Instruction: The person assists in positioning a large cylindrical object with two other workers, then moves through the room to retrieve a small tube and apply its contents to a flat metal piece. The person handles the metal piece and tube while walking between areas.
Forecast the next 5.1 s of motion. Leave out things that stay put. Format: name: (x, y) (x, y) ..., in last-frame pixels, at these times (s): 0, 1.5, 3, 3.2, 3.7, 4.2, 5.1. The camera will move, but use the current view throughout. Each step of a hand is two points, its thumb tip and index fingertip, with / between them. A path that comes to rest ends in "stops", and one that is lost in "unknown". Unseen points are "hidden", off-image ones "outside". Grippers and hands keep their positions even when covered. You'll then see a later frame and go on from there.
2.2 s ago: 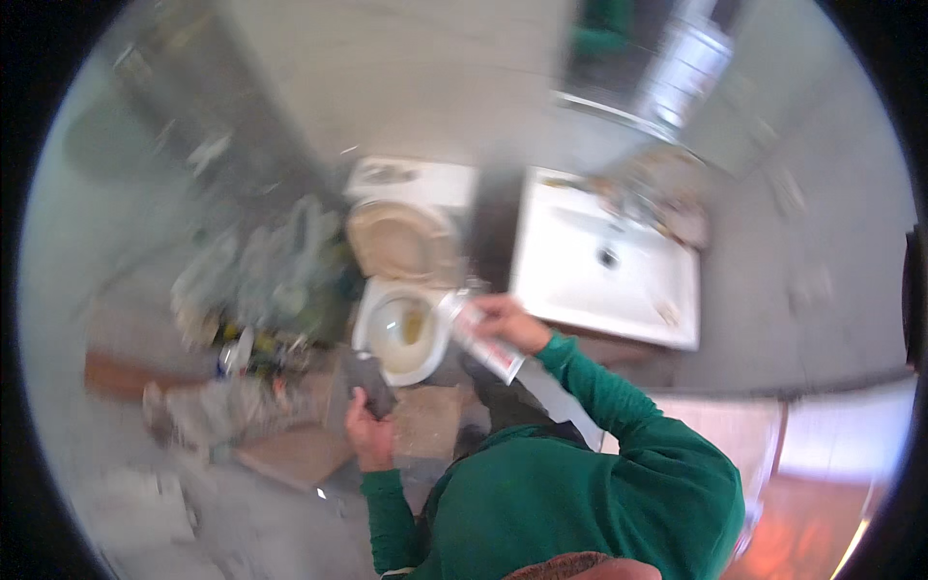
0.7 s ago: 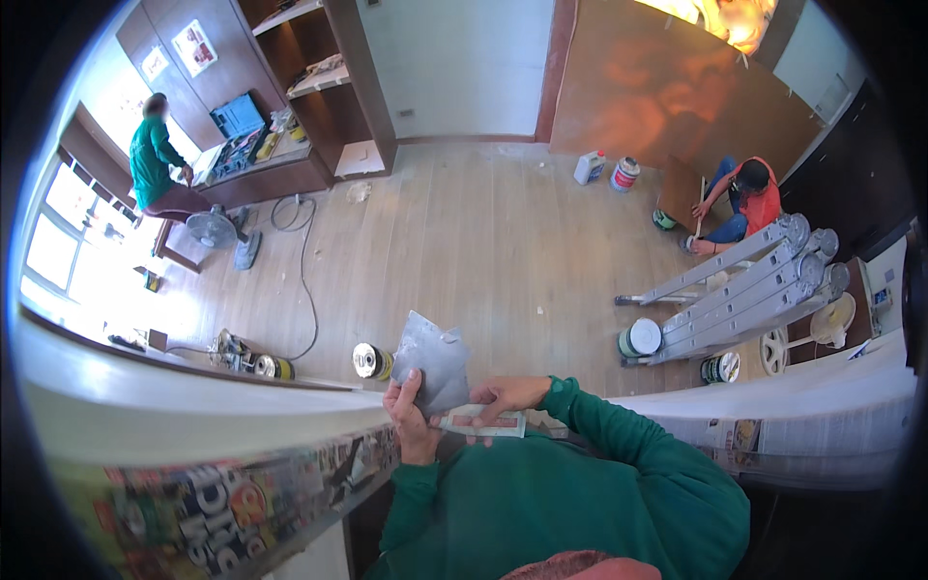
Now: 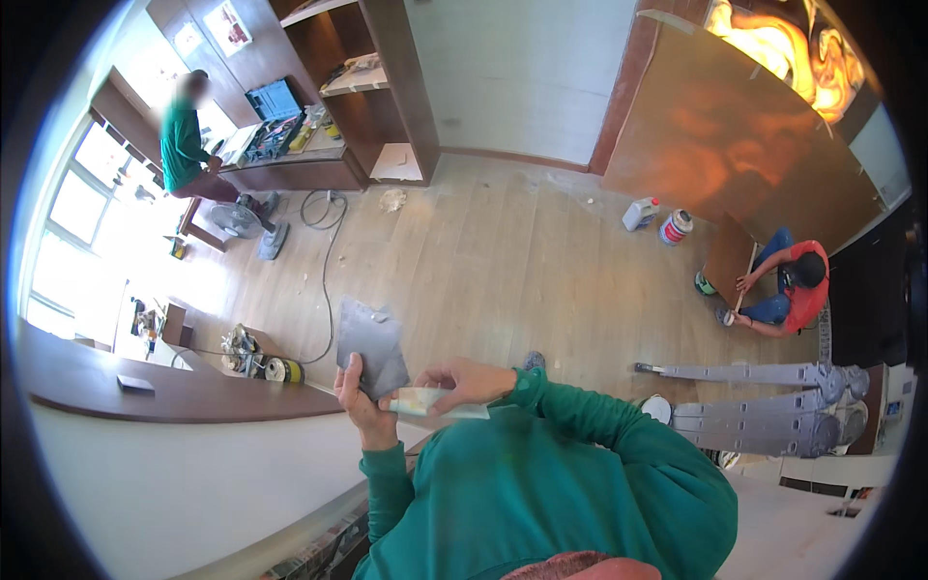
flat metal scraper plate: (371, 348) (476, 91) (441, 112) (441, 107) (443, 106) (447, 110) (450, 109)
flat metal scraper plate: hidden (484, 108) (454, 131) (453, 126) (453, 126) (459, 131) (460, 132)
white tube with red nozzle: (435, 403) (491, 136) (469, 83) (471, 83) (475, 84) stops
left hand: (352, 357)/(358, 357) (463, 93)/(469, 94) (428, 112)/(431, 119) (427, 106)/(432, 111) (430, 104)/(434, 108) (434, 110)/(440, 116) (438, 111)/(444, 115)
right hand: (435, 412)/(417, 394) (487, 140)/(478, 148) (475, 85)/(463, 80) (478, 84)/(466, 80) (483, 87)/(468, 84) (484, 84)/(473, 83) (491, 82)/(477, 84)

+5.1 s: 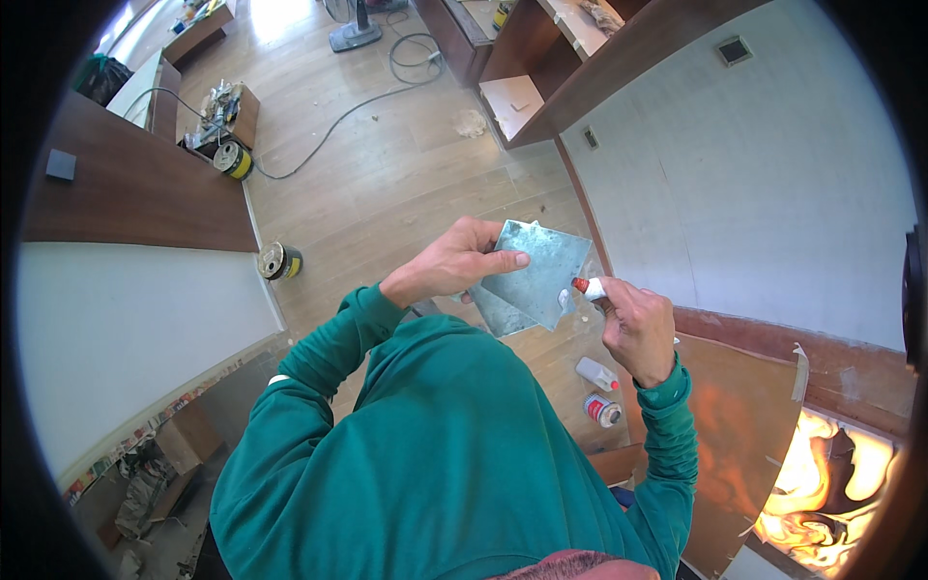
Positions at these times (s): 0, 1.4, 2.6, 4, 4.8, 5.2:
flat metal scraper plate: (539, 270) (550, 265) (558, 236) (646, 227) (669, 272) (712, 316)
flat metal scraper plate: (503, 316) (523, 311) (542, 286) hidden (637, 299) (685, 336)
white tube with red nozzle: (594, 290) (599, 286) (627, 273) (587, 312) (601, 334) (648, 365)
left hand: (525, 257)/(529, 257) (540, 254)/(545, 255) (545, 224)/(551, 230) (633, 209)/(631, 212) (670, 254)/(663, 255) (717, 304)/(711, 302)
right hand: (616, 304)/(602, 290) (621, 301)/(612, 290) (627, 279)/(630, 261) (560, 304)/(575, 249) (608, 308)/(591, 283) (654, 352)/(642, 329)

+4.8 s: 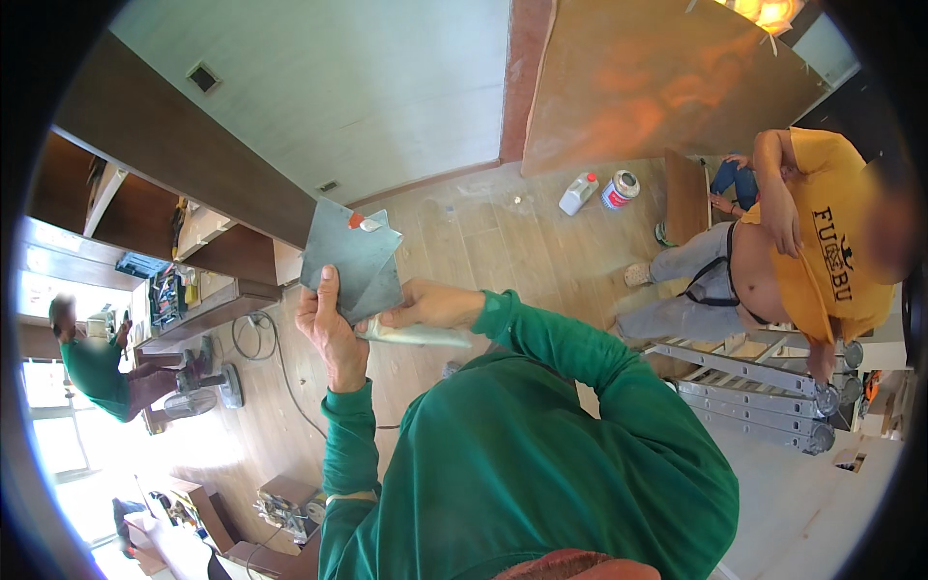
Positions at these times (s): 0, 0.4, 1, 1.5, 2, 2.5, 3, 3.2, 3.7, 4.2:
flat metal scraper plate: (349, 255) (411, 173) (462, 79) (516, 62) (520, 97) (569, 99) (522, 94) (484, 119) (387, 231) (326, 324)
flat metal scraper plate: (377, 296) (432, 217) (482, 110) hidden hidden hidden hidden hidden (421, 230) (352, 310)
white tube with red nozzle: (416, 333) (465, 267) (487, 140) (527, 133) (596, 217) (610, 202) hidden hidden hidden hidden
left hand: (322, 269)/(333, 263) (385, 181)/(393, 178) (444, 84)/(450, 85) (499, 60)/(505, 60) (511, 89)/(512, 91) (565, 92)/(563, 96) (519, 92)/(517, 95) (477, 123)/(478, 122) (390, 248)/(386, 240) (331, 338)/(323, 330)
right hand: (383, 332)/(375, 326) (453, 255)/(429, 264) (491, 151)/(480, 151) (536, 129)/(518, 136) (590, 217)/(593, 219) (606, 210)/(618, 213) (578, 182)/(578, 184) (543, 162)/(540, 163) (444, 225)/(411, 224) (392, 276)/(376, 278)

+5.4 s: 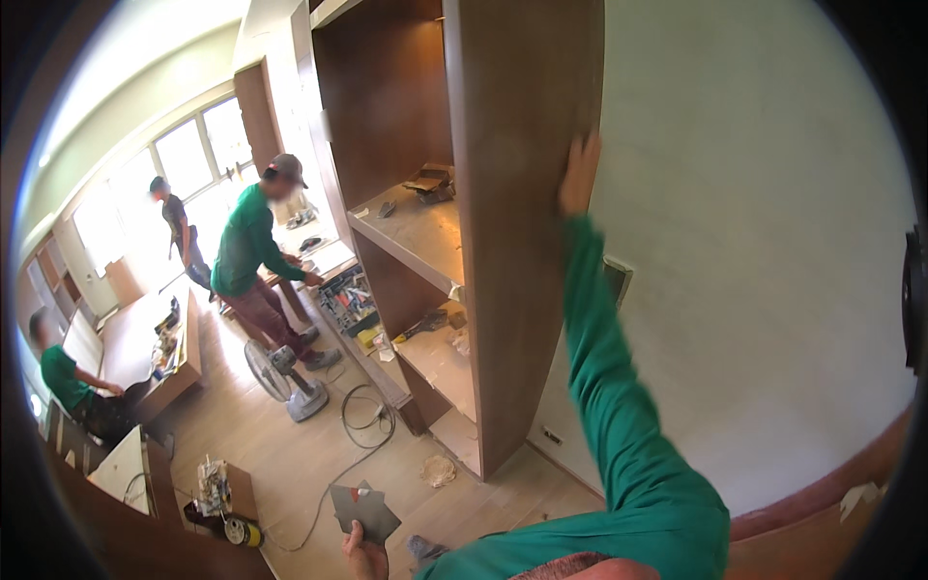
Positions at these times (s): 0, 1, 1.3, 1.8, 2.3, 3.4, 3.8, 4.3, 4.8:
flat metal scraper plate: (364, 513) (367, 436) (382, 439) (384, 426) (342, 412) (345, 417) stops
flat metal scraper plate: hidden (374, 462) (384, 457) (400, 448) (418, 442) (381, 435) (363, 426) (353, 424) (355, 421)
left hand: (355, 523)/(361, 510) (350, 439)/(358, 440) (367, 443)/(364, 445) (366, 435)/(380, 434) (328, 419)/(336, 423) (340, 431)/(347, 432) stops
right hand: (576, 147)/(591, 129) (470, 495)/(470, 494) (396, 478)/(401, 453) (409, 456)/(408, 441) (437, 434)/(433, 431) (393, 422)/(394, 419) (366, 421)/(369, 414) (364, 436)/(355, 425) (367, 435)/(357, 421)

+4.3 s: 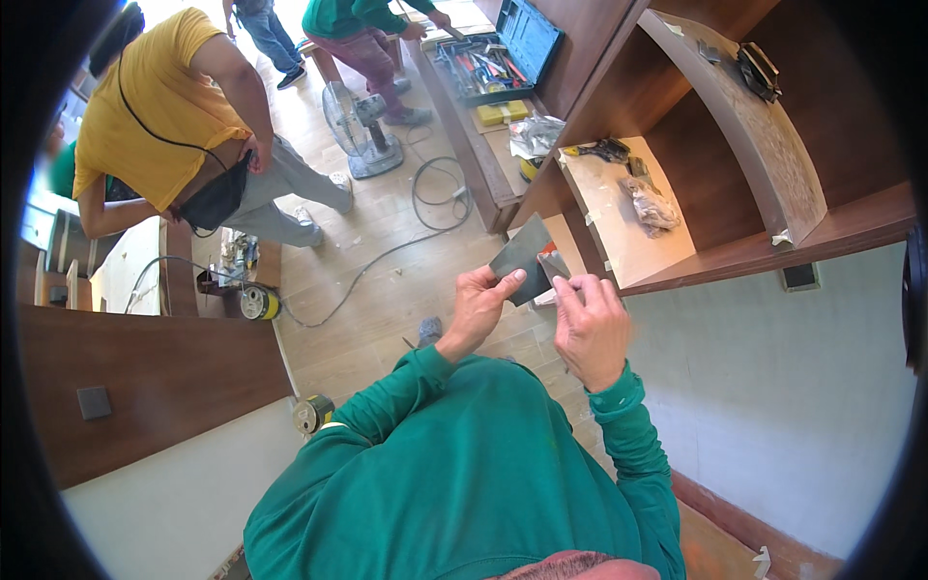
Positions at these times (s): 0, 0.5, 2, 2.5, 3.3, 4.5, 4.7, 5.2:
flat metal scraper plate: (525, 258) (528, 254) (535, 255) (531, 247) (531, 250) (537, 250) (539, 245) (550, 247)
flat metal scraper plate: (558, 278) (562, 274) (598, 276) (605, 284) (575, 291) (556, 289) (547, 288) (558, 273)
left hand: (521, 273)/(526, 271) (520, 269)/(524, 270) (515, 257)/(528, 258) (510, 252)/(521, 255) (522, 272)/(527, 259) (535, 269)/(539, 259) (533, 271)/(535, 263) (542, 275)/(541, 268)
right hand: (568, 300)/(563, 281) (572, 300)/(569, 278) (607, 318)/(595, 291) (619, 323)/(603, 296) (604, 287)/(599, 282) (577, 281)/(574, 282) (568, 282)/(563, 281) (576, 267)/(570, 262)

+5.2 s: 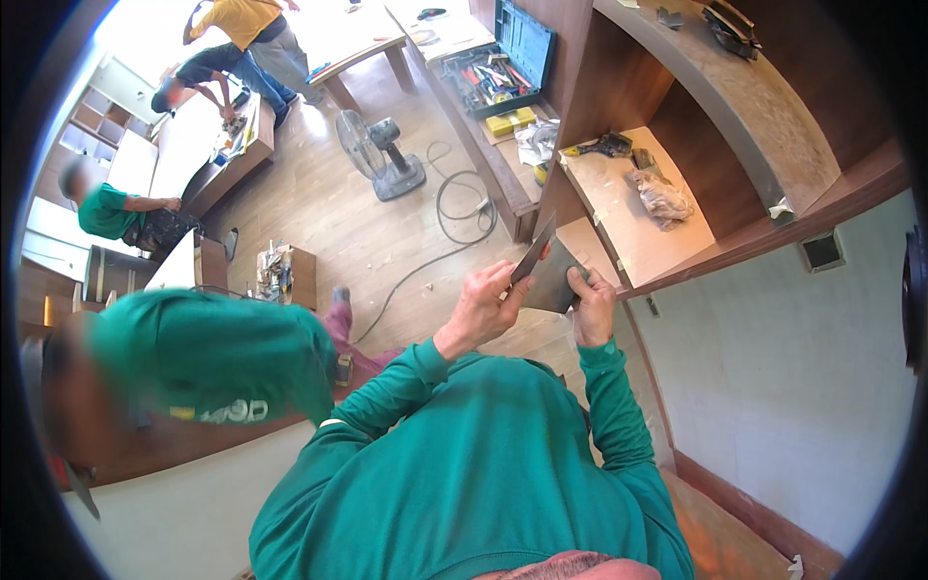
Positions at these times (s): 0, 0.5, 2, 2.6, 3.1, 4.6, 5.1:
flat metal scraper plate: (534, 252) (496, 232) (490, 243) (497, 251) (505, 248) (508, 226) (527, 239)
flat metal scraper plate: (554, 277) (616, 265) (538, 263) (539, 264) (544, 256) (591, 250) (573, 254)
left hand: (528, 281)/(526, 274) (476, 236)/(486, 247) (494, 268)/(498, 257) (501, 276)/(502, 267) (513, 274)/(514, 263) (488, 230)/(501, 226) (517, 245)/(518, 237)
right hand: (572, 270)/(566, 265) (644, 270)/(645, 251) (550, 303)/(537, 266) (554, 304)/(542, 271) (550, 294)/(542, 264) (603, 267)/(603, 244) (573, 270)/(577, 242)

